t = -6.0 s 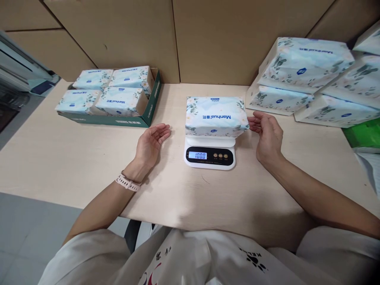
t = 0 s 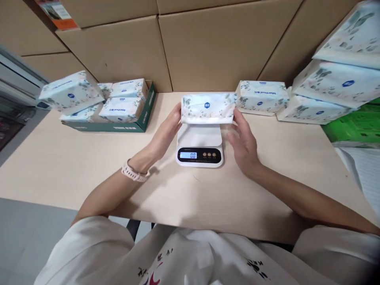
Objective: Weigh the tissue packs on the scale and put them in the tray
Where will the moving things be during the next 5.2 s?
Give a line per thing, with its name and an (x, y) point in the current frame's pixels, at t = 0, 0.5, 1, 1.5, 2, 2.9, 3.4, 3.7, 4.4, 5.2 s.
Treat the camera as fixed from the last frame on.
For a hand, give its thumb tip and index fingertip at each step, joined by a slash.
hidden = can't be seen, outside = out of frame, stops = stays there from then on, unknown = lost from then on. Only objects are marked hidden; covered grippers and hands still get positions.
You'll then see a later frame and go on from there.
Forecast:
white floral tissue pack: (208, 108) (200, 118) stops
left hand: (184, 103)/(192, 103) (168, 128)/(174, 127) (157, 132)/(162, 134) (158, 133)/(162, 135) (162, 134)/(162, 134) (164, 135)/(163, 135) (166, 130)/(175, 133) (167, 130)/(175, 132) (153, 127)/(155, 138) (154, 126)/(157, 138)
right hand: (227, 133)/(233, 107) (230, 138)/(227, 130) (246, 125)/(238, 130) (246, 123)/(238, 130) (245, 124)/(236, 129) (243, 128)/(231, 134) (242, 128)/(230, 134) (242, 128)/(229, 134) (245, 125)/(233, 131) (245, 124)/(232, 133)

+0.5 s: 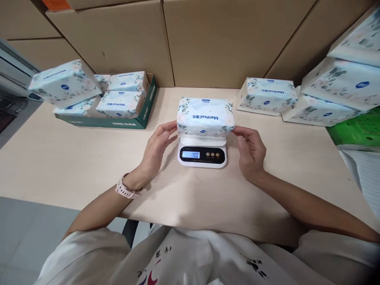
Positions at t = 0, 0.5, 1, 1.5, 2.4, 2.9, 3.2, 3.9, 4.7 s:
left hand: (171, 127)/(177, 125) (158, 130)/(163, 132) (159, 131)/(163, 133) (163, 132)/(163, 132) (165, 134)/(165, 134) (168, 129)/(177, 131) (169, 129)/(178, 131) (155, 124)/(156, 136) (155, 124)/(158, 137)
right hand: (236, 139)/(231, 130) (251, 125)/(242, 130) (251, 123)/(243, 130) (250, 124)/(241, 130) (249, 129)/(235, 134) (247, 128)/(234, 134) (248, 128)/(233, 135) (250, 126)/(238, 132) (250, 124)/(236, 133)

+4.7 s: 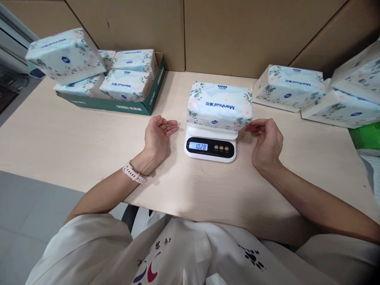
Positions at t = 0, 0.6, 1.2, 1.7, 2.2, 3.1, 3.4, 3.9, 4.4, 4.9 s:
white floral tissue pack: (220, 105) (215, 103) (10, 19) (81, 65) (123, 51) (123, 43) stops
white floral tissue pack: (289, 88) (289, 88) (289, 88) (289, 88) (289, 88) (289, 88) (284, 87) (258, 76) (217, 101) (217, 101)
left hand: (162, 109)/(164, 124) (188, 110)/(200, 97) outside (50, 66)/(44, 51) (105, 44)/(102, 44) (235, 50)/(238, 59) (271, 61)/(278, 83) (223, 87)/(233, 75) (173, 115)/(178, 106) unknown
right hand: (268, 117)/(249, 126) (235, 138)/(238, 102) (72, 81)/(74, 47) (97, 92)/(110, 61) (128, 58)/(141, 43) (302, 93)/(320, 76) (306, 95)/(308, 78) (265, 112)/(274, 83) (266, 115)/(255, 108) (266, 111)/(256, 109)

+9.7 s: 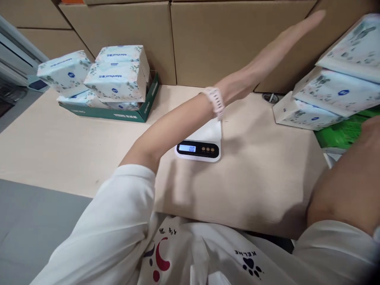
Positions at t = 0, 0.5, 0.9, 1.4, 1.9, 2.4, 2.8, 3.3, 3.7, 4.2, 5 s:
white floral tissue pack: (354, 48) outside (294, 76) (202, 108) (201, 115) stops

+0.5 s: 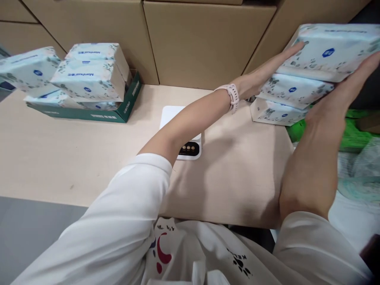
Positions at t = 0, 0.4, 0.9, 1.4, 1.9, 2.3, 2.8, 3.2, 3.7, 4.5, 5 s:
white floral tissue pack: (332, 51) (263, 77) (181, 107) (180, 114) stops

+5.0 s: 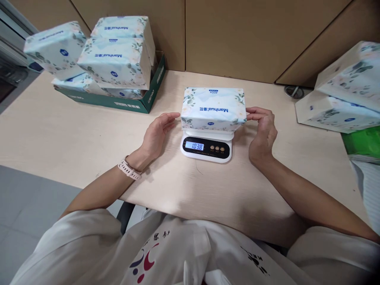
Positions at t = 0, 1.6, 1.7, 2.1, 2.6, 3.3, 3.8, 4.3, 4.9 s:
white floral tissue pack: (213, 108) outside outside (83, 19) stops
white floral tissue pack: (350, 74) (350, 74) (350, 74) (350, 74) (350, 74) (282, 56) (217, 104) stops
left hand: (171, 113)/(176, 117) outside outside outside (289, 13)/(314, 57) (246, 53)/(256, 59) (178, 115)/(180, 104) (164, 107)/(176, 112) (162, 106)/(175, 111)
right hand: (268, 114)/(241, 122) outside (104, 23)/outside (161, 61)/(162, 24) unknown

